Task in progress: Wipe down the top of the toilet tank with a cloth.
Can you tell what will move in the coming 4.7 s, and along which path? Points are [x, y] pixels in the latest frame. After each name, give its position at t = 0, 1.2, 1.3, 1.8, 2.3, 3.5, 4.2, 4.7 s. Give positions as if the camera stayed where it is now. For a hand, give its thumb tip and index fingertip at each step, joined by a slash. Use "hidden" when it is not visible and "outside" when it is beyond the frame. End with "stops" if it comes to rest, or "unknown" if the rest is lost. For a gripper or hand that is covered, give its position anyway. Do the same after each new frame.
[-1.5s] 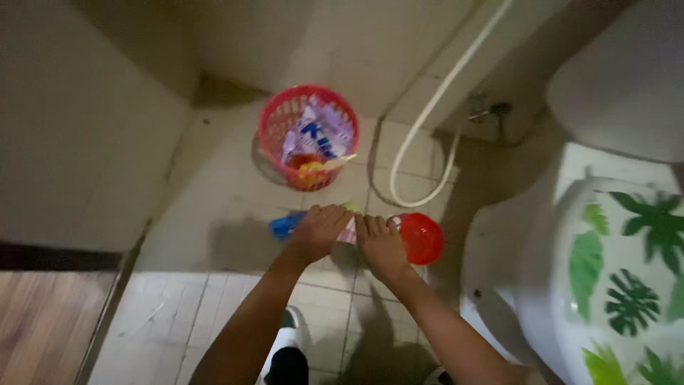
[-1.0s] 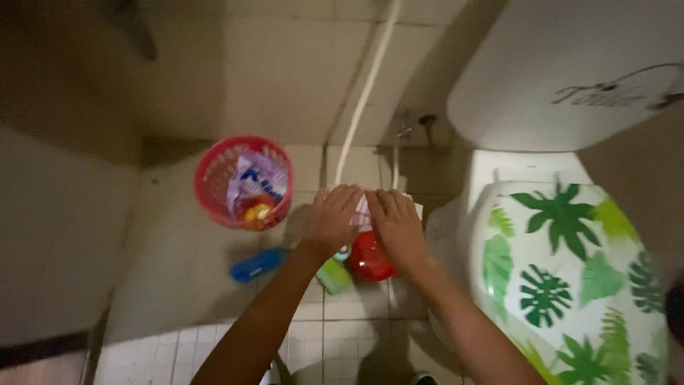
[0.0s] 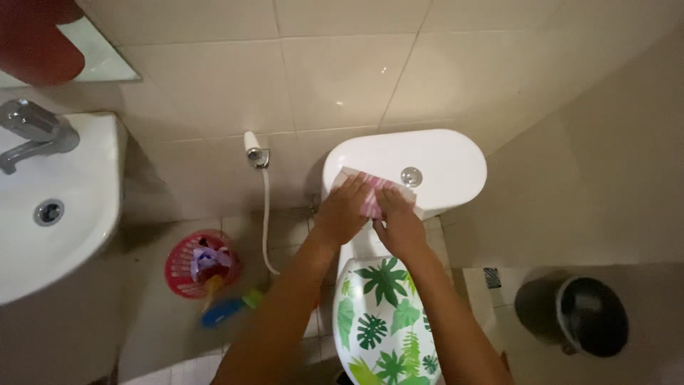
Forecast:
pink and white checkered cloth: [374, 192] [384, 159] [384, 158] [373, 159] [365, 172] [370, 154] [362, 183] [369, 144]
left hand: [371, 212]/[369, 182] [368, 175]/[383, 148] [369, 172]/[383, 147] [359, 176]/[367, 153] [351, 195]/[360, 167] [357, 166]/[364, 145] [353, 202]/[354, 175] [361, 162]/[362, 134]
right hand: [377, 220]/[379, 189] [393, 182]/[390, 156] [392, 178]/[389, 157] [387, 189]/[377, 158] [376, 213]/[370, 175] [379, 172]/[373, 151] [374, 209]/[365, 182] [380, 170]/[372, 142]

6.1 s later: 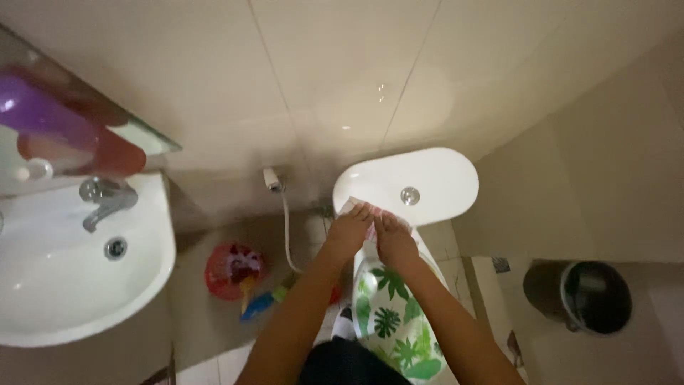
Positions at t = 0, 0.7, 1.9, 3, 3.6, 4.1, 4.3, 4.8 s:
pink and white checkered cloth: [375, 215] [364, 189] [417, 156] [422, 159] [404, 203] [437, 193] [449, 177] [444, 168]
left hand: [363, 229]/[372, 212] [358, 213]/[362, 183] [367, 170]/[374, 145] [371, 169]/[375, 151] [367, 178]/[375, 160] [404, 185]/[406, 169] [406, 183]/[407, 168] [411, 183]/[409, 162]
right hand: [383, 239]/[379, 216] [363, 220]/[368, 187] [408, 165]/[416, 145] [403, 167]/[411, 144] [396, 223]/[392, 196] [429, 213]/[435, 188] [437, 188]/[443, 168] [430, 180]/[432, 157]

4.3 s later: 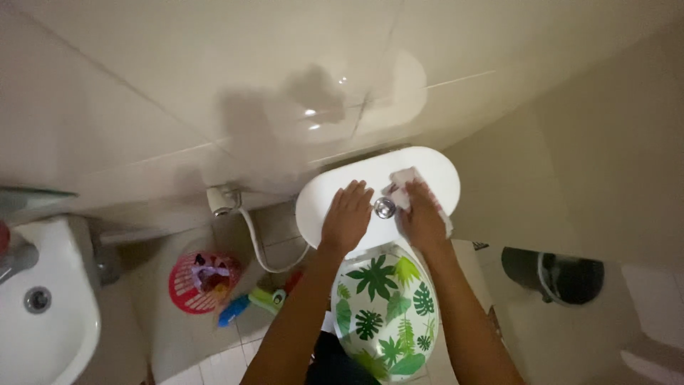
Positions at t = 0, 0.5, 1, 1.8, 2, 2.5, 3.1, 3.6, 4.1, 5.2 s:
pink and white checkered cloth: [418, 197] [410, 191] [420, 183] [426, 231] [437, 210] [436, 201] [445, 199] [429, 206] [446, 193] [433, 192]
left hand: [369, 210]/[369, 192] [375, 212]/[370, 187] [375, 211]/[372, 191] [375, 218]/[381, 205] [375, 218]/[382, 203] [378, 220]/[382, 205] stops
right hand: [405, 211]/[411, 187] [395, 206]/[396, 178] [398, 193]/[402, 166] [417, 243]/[412, 216] [419, 221]/[420, 191] [405, 210]/[415, 179] [420, 208]/[429, 176] [400, 219]/[399, 188] [417, 193]/[423, 161] [398, 198]/[402, 166]

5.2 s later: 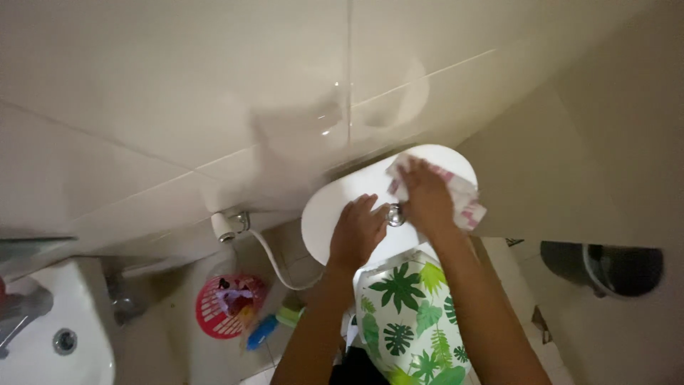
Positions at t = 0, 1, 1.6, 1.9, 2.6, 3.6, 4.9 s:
pink and white checkered cloth: [438, 190] [451, 218] [436, 187] [453, 223] [460, 185] [424, 245] [335, 272]
left hand: [385, 226]/[386, 207] [383, 225]/[384, 208] [382, 227]/[384, 207] [382, 225]/[383, 207] [382, 223]/[384, 206] [379, 231]/[378, 214] [320, 285]/[329, 261]
right hand: [401, 200]/[402, 165] [421, 233]/[415, 199] [407, 197]/[400, 165] [426, 239]/[417, 209] [426, 189]/[430, 155] [407, 260]/[399, 223] [349, 298]/[336, 263]

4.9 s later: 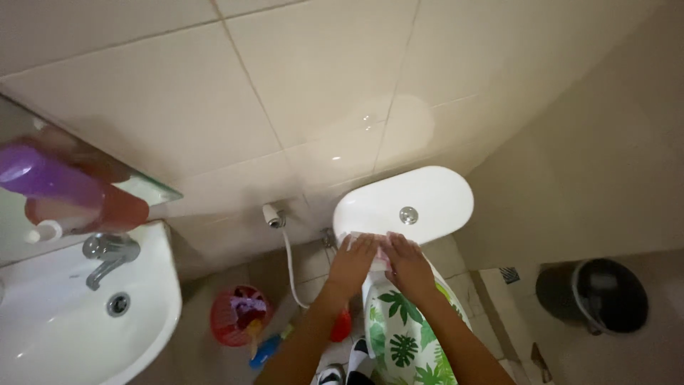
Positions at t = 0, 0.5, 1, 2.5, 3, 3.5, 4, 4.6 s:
pink and white checkered cloth: [379, 250] [377, 229] [384, 240] [372, 209] [375, 235] [374, 238] [396, 246] [453, 212]
left hand: [364, 264]/[374, 242] [359, 243]/[368, 224] [368, 244]/[366, 229] [361, 221]/[366, 202] [362, 248]/[365, 227] [362, 257]/[373, 232] [388, 271]/[386, 241] [431, 229]/[426, 200]
right hand: [391, 272]/[383, 240] [393, 243]/[385, 223] [403, 249]/[384, 230] [385, 218]/[375, 204] [387, 243]/[376, 228] [392, 250]/[383, 234] [401, 255]/[390, 241] [458, 227]/[461, 211]

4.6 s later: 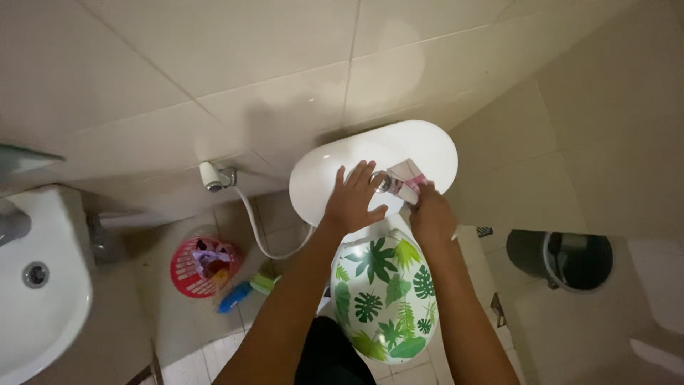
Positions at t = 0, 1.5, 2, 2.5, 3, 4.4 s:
pink and white checkered cloth: [413, 186] [426, 160] [426, 164] [411, 190] [414, 156] [412, 196]
right hand: [416, 206]/[422, 185] [417, 183]/[426, 155] [418, 182]/[423, 151] [410, 210]/[418, 178] [405, 163]/[403, 134] [409, 205]/[404, 183]

